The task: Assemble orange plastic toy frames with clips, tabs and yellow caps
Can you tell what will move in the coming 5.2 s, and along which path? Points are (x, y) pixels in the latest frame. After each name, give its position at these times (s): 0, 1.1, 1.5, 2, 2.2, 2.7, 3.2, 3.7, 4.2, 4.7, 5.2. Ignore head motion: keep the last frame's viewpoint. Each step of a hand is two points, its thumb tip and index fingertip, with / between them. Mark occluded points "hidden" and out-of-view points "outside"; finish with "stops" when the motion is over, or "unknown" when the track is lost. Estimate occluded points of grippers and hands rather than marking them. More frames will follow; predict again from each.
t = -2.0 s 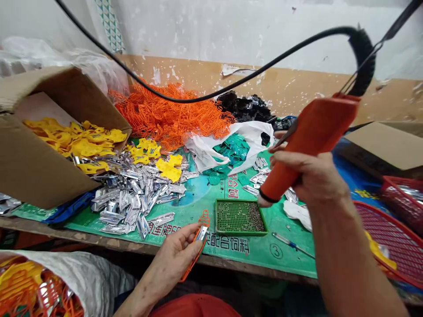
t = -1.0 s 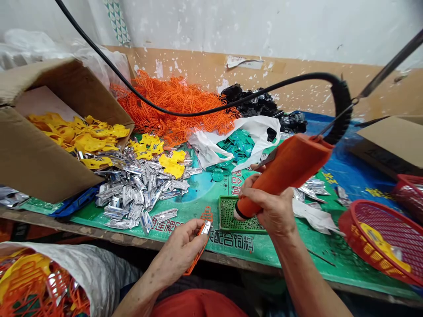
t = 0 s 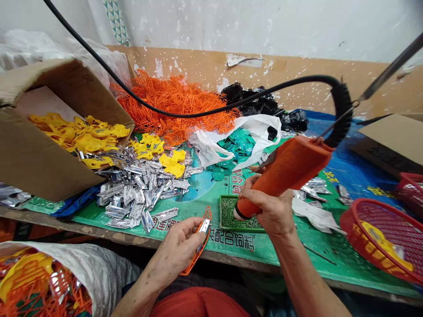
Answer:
orange electric screwdriver: (284, 174) (313, 181) (304, 178) (308, 181) (311, 186) (324, 182) (305, 179) (301, 180) (298, 181) (314, 175) (281, 179)
orange toy frame with silver clips and green tab: (200, 241) (204, 247) (205, 247) (206, 248) (206, 250) (203, 244) (202, 231) (203, 231) stops
left hand: (212, 229)/(214, 230) (220, 235)/(224, 233) (217, 238)/(224, 233) (220, 240)/(226, 234) (221, 241)/(227, 234) (214, 232)/(217, 227) (205, 219)/(200, 219) (206, 219)/(200, 221) (206, 216)/(199, 223) (209, 215)/(207, 219) (209, 216)/(203, 222)
right hand: (242, 189)/(251, 179) (250, 195)/(270, 165) (242, 197)/(260, 162) (241, 202)/(259, 172) (240, 206)/(259, 175) (255, 198)/(275, 165) (251, 194)/(266, 181) (250, 194)/(265, 178) (247, 195)/(261, 184) (259, 190)/(274, 167) (237, 194)/(254, 169)

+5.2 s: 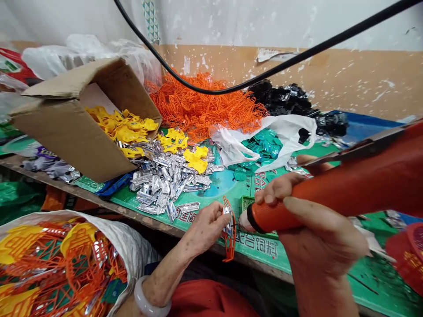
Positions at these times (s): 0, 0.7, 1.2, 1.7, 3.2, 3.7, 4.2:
orange electric screwdriver: (350, 187) (338, 177) (336, 176) (337, 191) outside stops
orange toy frame with silver clips and green tab: (229, 230) (229, 230) (229, 232) (227, 232) (210, 235) (220, 249) (220, 285)
left hand: (233, 214)/(226, 220) (231, 215)/(229, 219) (230, 217)/(228, 220) (233, 217)/(230, 218) (214, 238)/(202, 239) (216, 250)/(214, 247) (212, 238)/(221, 245)
right hand: (281, 196)/(304, 173) (260, 194)/(274, 169) (242, 206)/(254, 212) (237, 210)/(250, 193) (292, 235)/(361, 205) (236, 259)/(223, 239) (232, 276)/(221, 260)

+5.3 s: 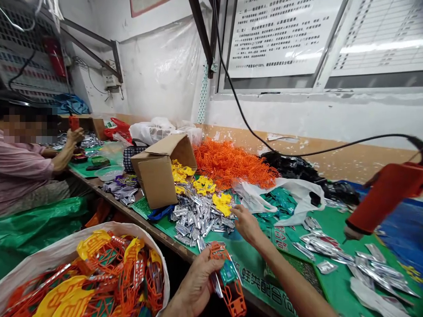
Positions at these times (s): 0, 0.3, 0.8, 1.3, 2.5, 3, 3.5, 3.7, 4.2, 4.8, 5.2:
orange toy frame with silver clips and green tab: (227, 277) (222, 263) (233, 242) (241, 258) (239, 253) (238, 253) (238, 255) (239, 254) (248, 274) (249, 305) (246, 306)
yellow plastic cap: (223, 208) (225, 203) (240, 239) (255, 243) (265, 256) (265, 260) (264, 259) (264, 260) (258, 263) (256, 265) (254, 266)
left hand: (226, 263)/(227, 249) (222, 252)/(221, 238) (225, 249)/(235, 227) (247, 256)/(255, 262) (245, 277)/(263, 253) (254, 275)/(261, 256) (250, 281)/(261, 258) (254, 281)/(261, 260) (258, 278)/(261, 293) (253, 256)/(255, 275) (250, 259)/(253, 275)
right hand: (231, 220)/(229, 213) (225, 216)/(225, 209) (256, 258)/(238, 253) (258, 250)/(252, 231) (261, 278)/(260, 244) (261, 285)/(262, 248) (256, 282)/(262, 249) (254, 281)/(262, 248) (262, 266)/(256, 249) (257, 263)/(253, 269) (258, 264)/(255, 272)

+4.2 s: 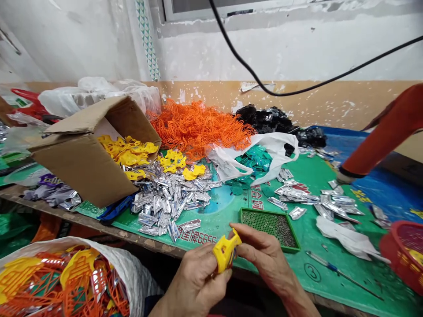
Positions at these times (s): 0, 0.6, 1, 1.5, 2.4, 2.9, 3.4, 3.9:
orange toy frame with silver clips and green tab: (217, 262) (222, 290) (219, 289) (216, 289) (217, 298) (218, 292) (225, 297) (228, 292)
left hand: (228, 265)/(232, 280) (223, 239)/(228, 252) (221, 239)/(227, 251) (221, 242)/(228, 251) (223, 245)/(223, 265) (230, 261)/(225, 276) (228, 250)/(230, 254) (229, 249)/(233, 248)
right hand: (233, 247)/(227, 227) (230, 241)/(228, 243) (231, 240)/(230, 245) (231, 244)/(231, 247) (231, 259)/(225, 248) (231, 260)/(231, 240) (233, 248)/(228, 245) (236, 251)/(230, 239)

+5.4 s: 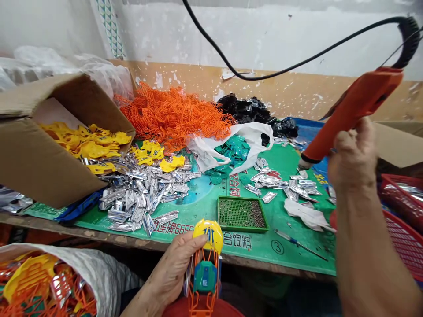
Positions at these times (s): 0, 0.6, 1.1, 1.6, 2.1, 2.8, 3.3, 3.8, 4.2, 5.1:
orange electric screwdriver: (348, 114) (278, 150) (264, 157) (261, 160) (263, 162) (280, 179) (274, 180) (269, 181) (270, 181) (294, 166)
right hand: (335, 133)/(346, 116) (249, 167)/(256, 151) (242, 174)/(249, 165) (240, 176)/(248, 167) (240, 178)/(246, 172) (250, 198)/(261, 163) (236, 203)/(250, 165) (234, 202)/(248, 167) (232, 203)/(246, 171) (252, 179)/(260, 180)

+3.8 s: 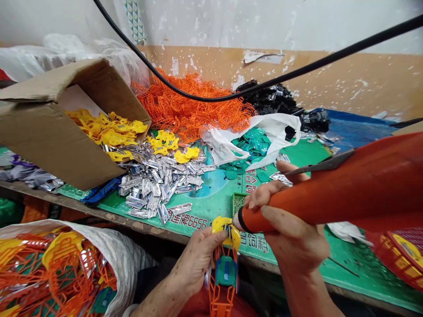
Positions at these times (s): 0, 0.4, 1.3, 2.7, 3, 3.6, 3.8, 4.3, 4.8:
orange electric screwdriver: (344, 190) (342, 191) (349, 167) (320, 176) (318, 175) (371, 187) (364, 200) (352, 205) (347, 211)
left hand: (232, 231)/(235, 240) (231, 232)/(237, 241) (232, 236)/(232, 244) (230, 232)/(232, 238) (229, 232)/(231, 238) (231, 234)/(231, 238) (229, 233)/(229, 238) stops
right hand: (262, 204)/(281, 165) (259, 205)/(277, 169) (281, 178)/(290, 179) (267, 183)/(274, 183) (265, 185)/(275, 181) (294, 199)/(311, 172) (288, 213)/(307, 190) (269, 216)/(288, 180) (264, 219)/(284, 184)

